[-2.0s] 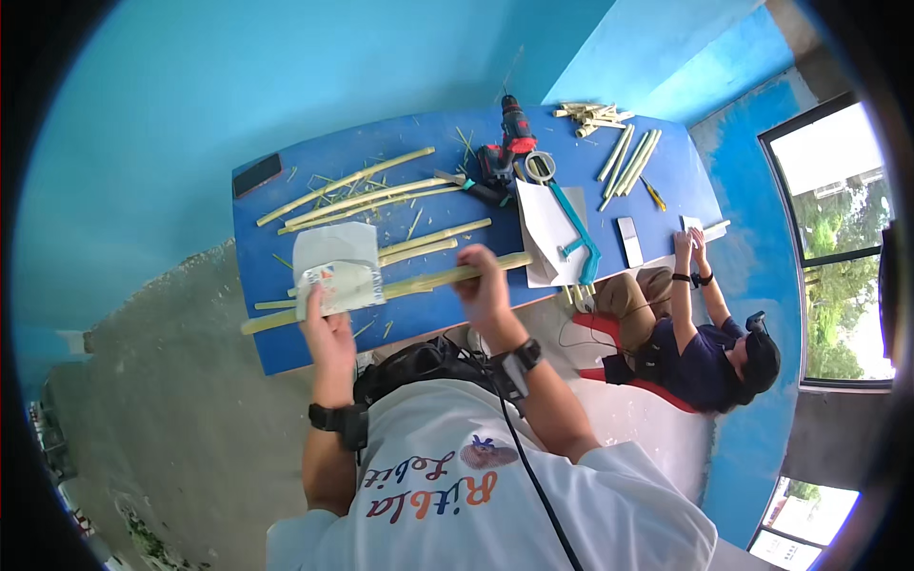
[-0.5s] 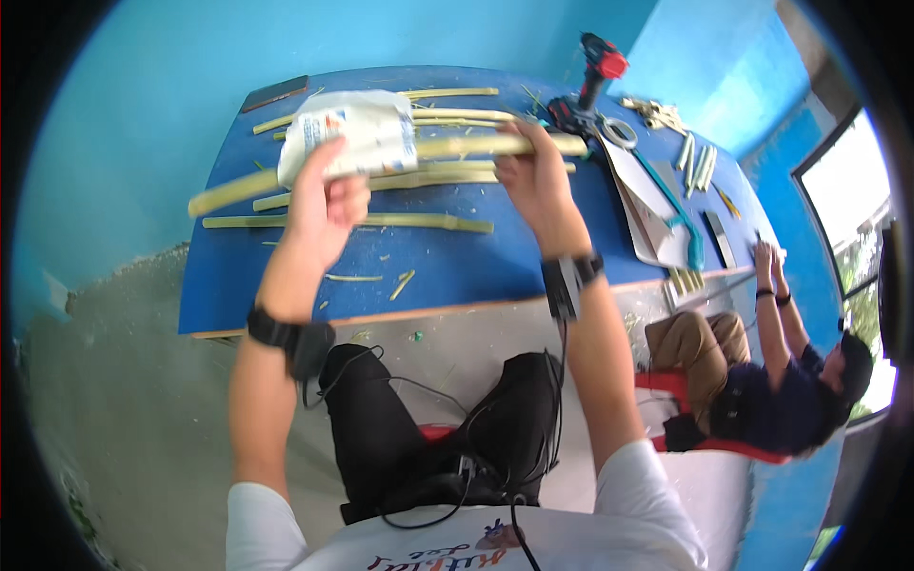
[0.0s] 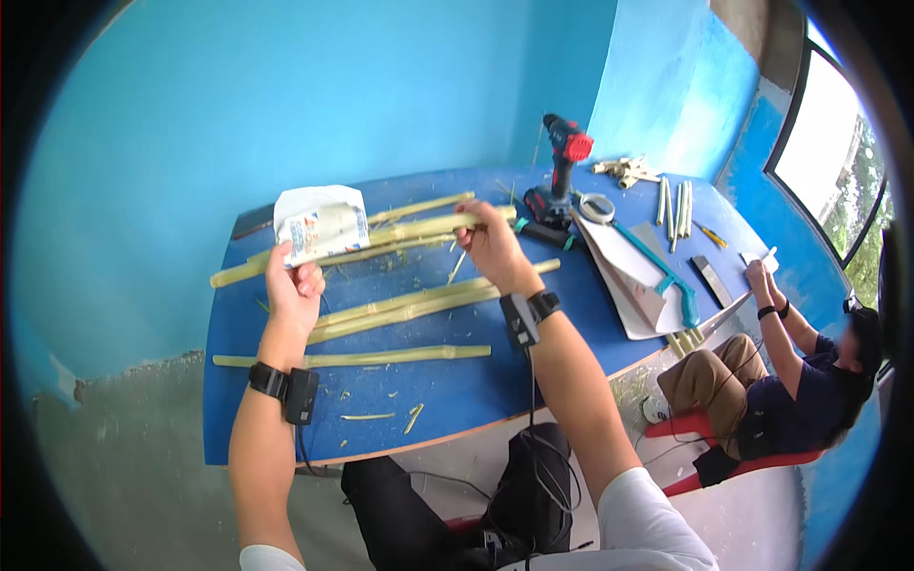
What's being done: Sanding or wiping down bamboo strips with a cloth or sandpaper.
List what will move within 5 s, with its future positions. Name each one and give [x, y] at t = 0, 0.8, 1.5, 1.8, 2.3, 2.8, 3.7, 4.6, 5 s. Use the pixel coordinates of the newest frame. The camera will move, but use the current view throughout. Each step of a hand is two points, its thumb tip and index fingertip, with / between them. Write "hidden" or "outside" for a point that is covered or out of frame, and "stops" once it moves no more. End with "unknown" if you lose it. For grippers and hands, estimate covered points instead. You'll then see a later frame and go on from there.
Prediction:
white printed sandpaper sheet: [321, 224] [370, 226] [379, 221] [339, 218] [296, 227] [278, 229] [267, 235] [252, 263] [259, 249]
thick bamboo strip: [364, 238] [357, 243] [368, 241] [405, 232] [390, 225] [383, 222] [408, 224] [450, 268] [450, 268]
thin bamboo strip: [393, 247] [393, 247] [393, 247] [393, 247] [393, 247] [393, 247] [393, 247] [385, 264] [406, 222]
left hand: [289, 240]/[306, 252] [327, 232]/[334, 252] [384, 246]/[381, 254] [335, 238]/[337, 249] [279, 238]/[285, 255] [260, 240]/[268, 259] [232, 237]/[246, 232] [220, 277]/[243, 273] [228, 271]/[257, 260]
right hand: [475, 206]/[464, 210] [487, 199]/[481, 199] [500, 195]/[484, 200] [544, 190]/[531, 199] [526, 186]/[505, 189] [518, 182]/[499, 187] [577, 196]/[560, 198] [423, 256]/[417, 249] [425, 220]/[426, 217]

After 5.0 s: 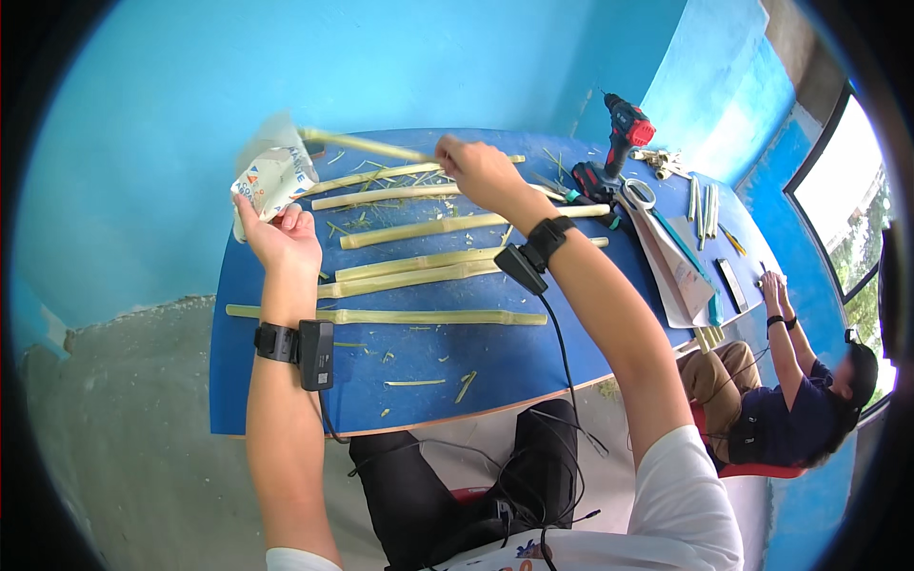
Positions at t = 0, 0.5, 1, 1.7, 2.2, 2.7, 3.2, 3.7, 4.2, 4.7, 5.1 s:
white printed sandpaper sheet: [274, 174] [305, 152] [327, 153] [311, 161] [312, 142] [289, 149] [276, 149] [319, 140] [344, 140] [326, 151] [275, 154]
thin bamboo strip: [450, 163] [452, 162] [438, 195] [433, 208] [423, 197] [425, 202] [409, 195] [389, 197] [373, 201] [360, 207] [351, 201]
left hand: [237, 195]/[270, 186] [277, 164]/[303, 161] [293, 159]/[312, 158] [280, 168]/[294, 161] [268, 158]/[281, 149] [250, 160]/[265, 150] [240, 167]/[255, 156] [273, 153]/[285, 142] [282, 153]/[296, 144] [271, 157]/[288, 147] [236, 174]/[251, 159]
right hand: [451, 167]/[453, 164] [455, 172]/[456, 167] [427, 196]/[425, 188] [423, 205]/[416, 202] [421, 196]/[417, 192] [414, 201]/[407, 200] [428, 191]/[437, 193] [427, 190]/[439, 192] [421, 194]/[426, 194] [430, 202]/[436, 202] [473, 189]/[483, 192]

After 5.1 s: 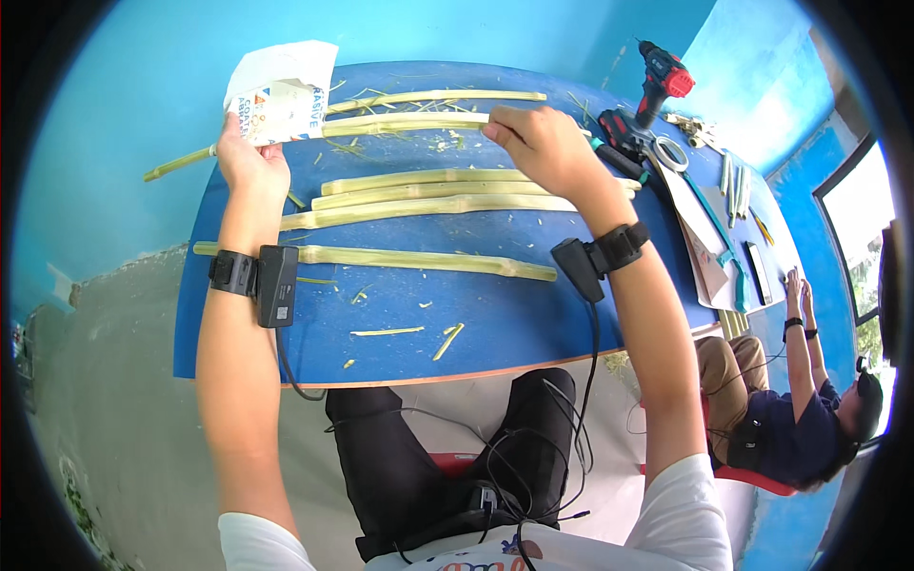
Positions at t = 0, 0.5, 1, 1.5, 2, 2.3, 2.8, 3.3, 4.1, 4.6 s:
white printed sandpaper sheet: [281, 93] [322, 94] [405, 92] [376, 116] [319, 111] [373, 104] [336, 106] [305, 101] [318, 99] [276, 112]
thin bamboo strip: [343, 130] [357, 136] [323, 130] [323, 133] [375, 128] [341, 129] [325, 135] [363, 123] [360, 127] [376, 122]
left hand: [238, 113]/[256, 98] [272, 105]/[296, 93] [351, 84]/[379, 90] [390, 117]/[392, 146] [321, 100]/[335, 107] [364, 106]/[374, 125] [333, 108]/[345, 125] [314, 94]/[333, 104] [322, 97]/[337, 109] [276, 101]/[292, 103]
right hand: [492, 134]/[503, 139] [496, 147]/[505, 153] [470, 147]/[474, 151] [448, 150]/[455, 154] [544, 140]/[552, 149] [503, 147]/[512, 155] [466, 143]/[473, 150] [513, 138]/[519, 146] [516, 140]/[523, 150] [543, 134]/[549, 145]

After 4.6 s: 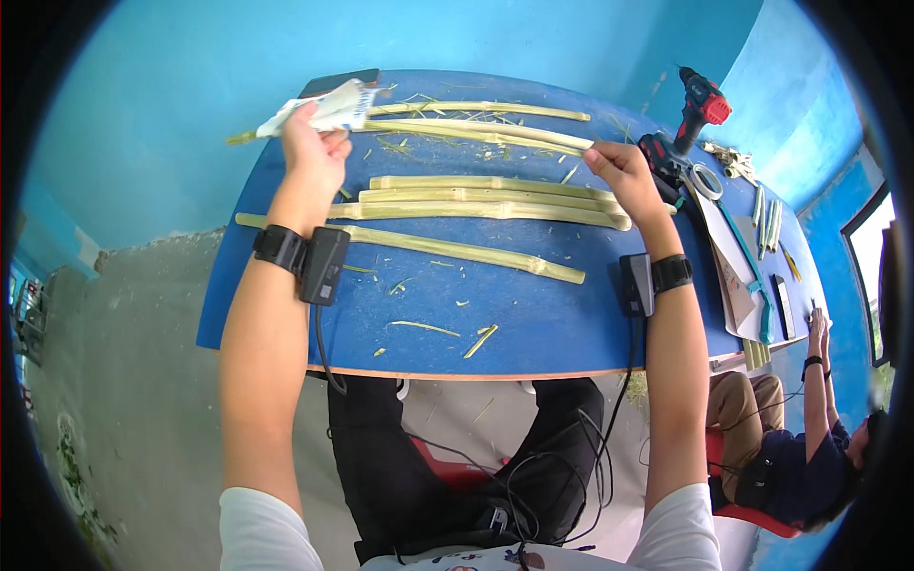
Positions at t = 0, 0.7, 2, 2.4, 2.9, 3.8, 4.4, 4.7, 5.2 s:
white printed sandpaper sheet: [323, 110] [418, 110] [316, 85] [410, 103] [417, 98] [321, 94] [328, 96] [339, 108] [387, 108]
thin bamboo strip: [421, 130] [375, 126] [383, 126] [370, 124] [361, 127] [401, 126] [395, 131] [391, 139] [359, 138]
left hand: [324, 99]/[339, 103] [403, 97]/[411, 113] [280, 96]/[294, 92] [404, 92]/[413, 114] [412, 97]/[418, 113] [324, 81]/[341, 83] [300, 81]/[323, 89] [313, 88]/[332, 102] [380, 102]/[401, 126]
right hand: [582, 154]/[586, 166] [532, 159]/[545, 174] [549, 147]/[549, 158] [512, 158]/[518, 170] [506, 154]/[522, 177] [556, 150]/[550, 158] [556, 156]/[555, 169] [541, 158]/[546, 176] [503, 161]/[516, 186]

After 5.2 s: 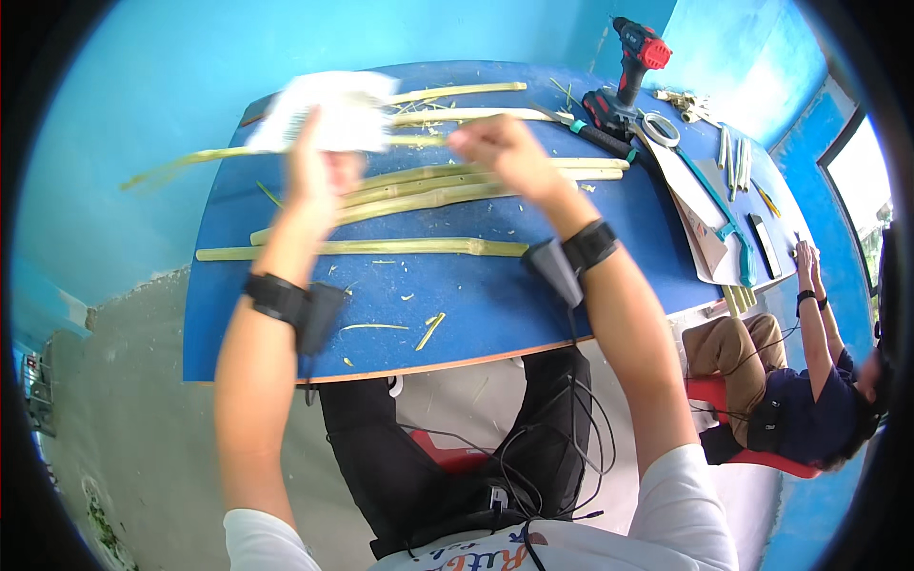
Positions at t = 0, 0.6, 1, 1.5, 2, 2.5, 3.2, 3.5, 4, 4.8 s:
white printed sandpaper sheet: [328, 111] [266, 113] [265, 120] [285, 116] [283, 119] [292, 120] [301, 112] [332, 111] [417, 83] [355, 139]
thin bamboo strip: [307, 146] [341, 127] [341, 139] [330, 138] [337, 137] [354, 126] [350, 130] [380, 113] [429, 60] [436, 133]
left hand: [320, 107]/[346, 126] [252, 106]/[270, 105] [262, 111]/[284, 113] [285, 96]/[307, 109] [260, 110]/[281, 110] [265, 118]/[289, 118] [285, 106]/[319, 113] [316, 101]/[346, 110] [441, 89]/[428, 85] [319, 153]/[340, 121]
right hand: [452, 140]/[472, 163] [501, 119]/[513, 144] [495, 125]/[506, 147] [477, 124]/[495, 148] [491, 125]/[500, 151] [543, 81]/[521, 97] [544, 93]/[533, 103] [542, 103]/[571, 58] [380, 119]/[409, 29] [610, 86]/[602, 119]

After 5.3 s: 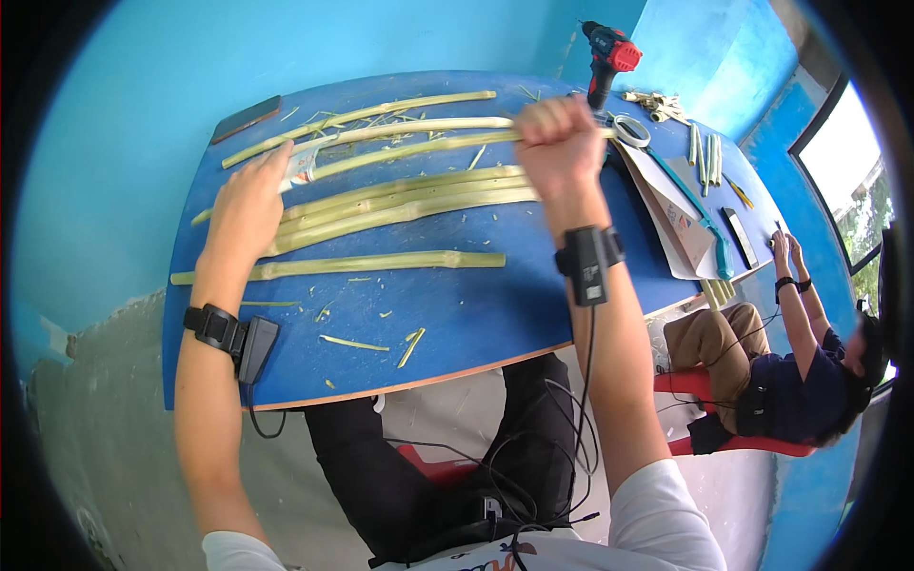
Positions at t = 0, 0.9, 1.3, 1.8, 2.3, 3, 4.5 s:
white printed sandpaper sheet: [296, 167] [271, 177] [273, 170] [284, 159] [293, 173] [319, 183] [284, 179]
thin bamboo strip: [400, 151] [399, 151] [406, 149] [402, 139] [419, 139] [411, 145] [423, 124]
left hand: [263, 185]/[287, 143] [247, 185]/[279, 139] [244, 190]/[275, 144] [245, 181]/[279, 136] [284, 177]/[300, 157] [314, 160]/[287, 168] [271, 166]/[265, 152]
right hand: [585, 95]/[579, 130] [614, 96]/[609, 131] [623, 100]/[622, 135] [602, 91]/[602, 129] [661, 87]/[649, 126] [623, 106]/[621, 135] [503, 106]/[497, 108]

